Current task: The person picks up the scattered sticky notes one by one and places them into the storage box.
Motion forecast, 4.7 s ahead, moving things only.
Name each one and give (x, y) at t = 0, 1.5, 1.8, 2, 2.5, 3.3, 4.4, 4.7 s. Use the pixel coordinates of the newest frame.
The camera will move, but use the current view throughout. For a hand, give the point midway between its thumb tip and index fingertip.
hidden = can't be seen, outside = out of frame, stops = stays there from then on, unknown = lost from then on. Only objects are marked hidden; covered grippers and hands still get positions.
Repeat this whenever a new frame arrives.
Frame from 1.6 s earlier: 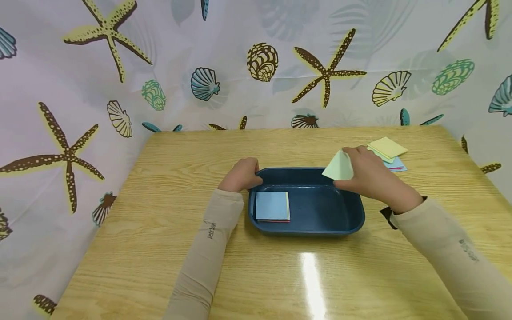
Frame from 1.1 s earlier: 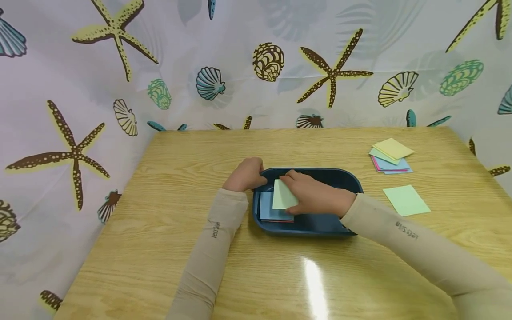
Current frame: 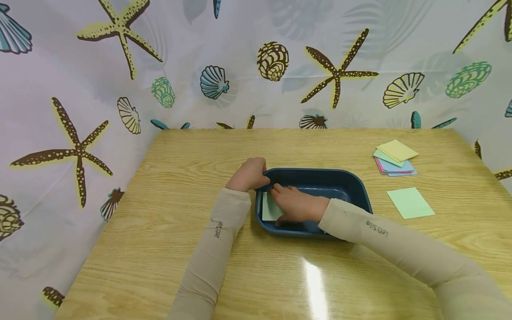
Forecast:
light green sticky note: (411, 203) hidden hidden hidden (408, 201) (400, 197) (312, 187) (286, 199)

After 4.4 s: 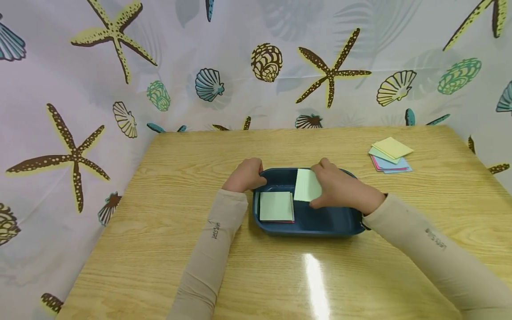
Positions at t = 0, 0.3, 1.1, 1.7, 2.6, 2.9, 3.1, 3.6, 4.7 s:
light green sticky note: (308, 186) (283, 199) (270, 206) (271, 206) (275, 206) stops
yellow sticky note: (394, 148) (394, 148) (394, 148) (394, 148) (388, 144) (388, 145) (387, 146) (387, 146) (314, 185)
right hand: (310, 187) (286, 198) (274, 206) (273, 203) (380, 143) (386, 149) (385, 149) (384, 147) (317, 190)

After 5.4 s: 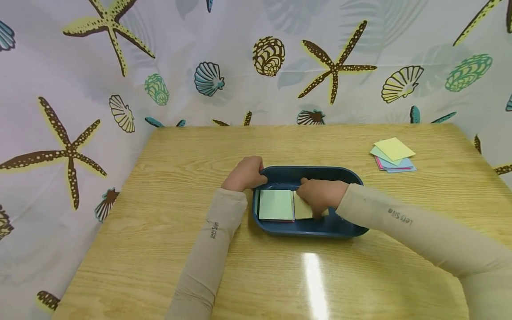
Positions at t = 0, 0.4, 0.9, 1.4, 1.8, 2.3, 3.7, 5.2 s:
yellow sticky note: (394, 148) (394, 148) (394, 148) (391, 146) (392, 146) (389, 142) (309, 201) (312, 208)
right hand: (307, 208) (308, 211) (322, 160) (389, 150) (389, 151) (386, 144) (312, 198) (307, 170)

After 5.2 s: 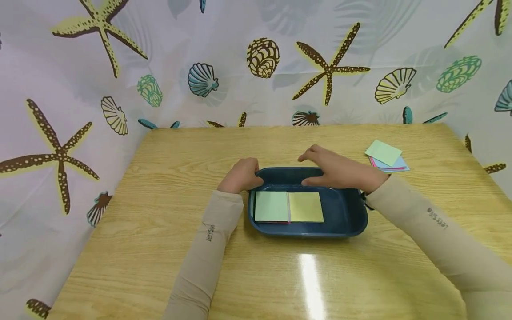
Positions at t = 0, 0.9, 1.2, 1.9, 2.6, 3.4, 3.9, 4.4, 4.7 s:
light green sticky note: (383, 153) (379, 151) (378, 152) (373, 146) (336, 157) (302, 206) (301, 208) (302, 208) (306, 206)
right hand: (302, 171) (376, 153) (376, 153) (368, 146) (332, 159) (308, 207) (305, 211) (305, 212) (302, 207)

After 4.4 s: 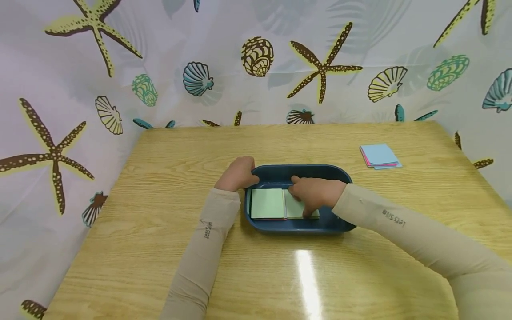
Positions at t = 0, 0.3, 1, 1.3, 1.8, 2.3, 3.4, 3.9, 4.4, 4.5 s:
light blue sticky note: (379, 154) (379, 154) (373, 156) (375, 154) (377, 153) (375, 154) (376, 155) (343, 145) (301, 195) (301, 197)
right hand: (300, 209) (297, 204) (363, 148) (374, 154) (370, 163) (370, 168) (372, 158) (342, 151) (311, 197) (310, 199)

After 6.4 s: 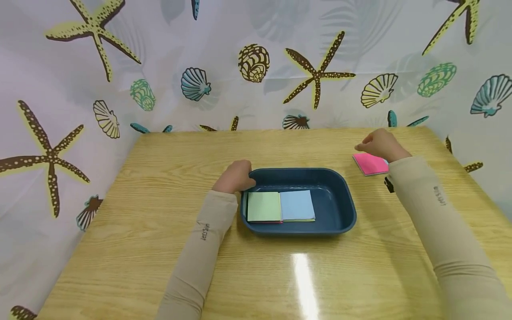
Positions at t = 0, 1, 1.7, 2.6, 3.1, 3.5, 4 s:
bright pink sticky note: (372, 164) (369, 163) (353, 143) (292, 199) (289, 207) (289, 207) (287, 211)
right hand: (355, 150) (362, 162) (346, 143) (294, 195) (290, 203) (288, 205) (286, 206)

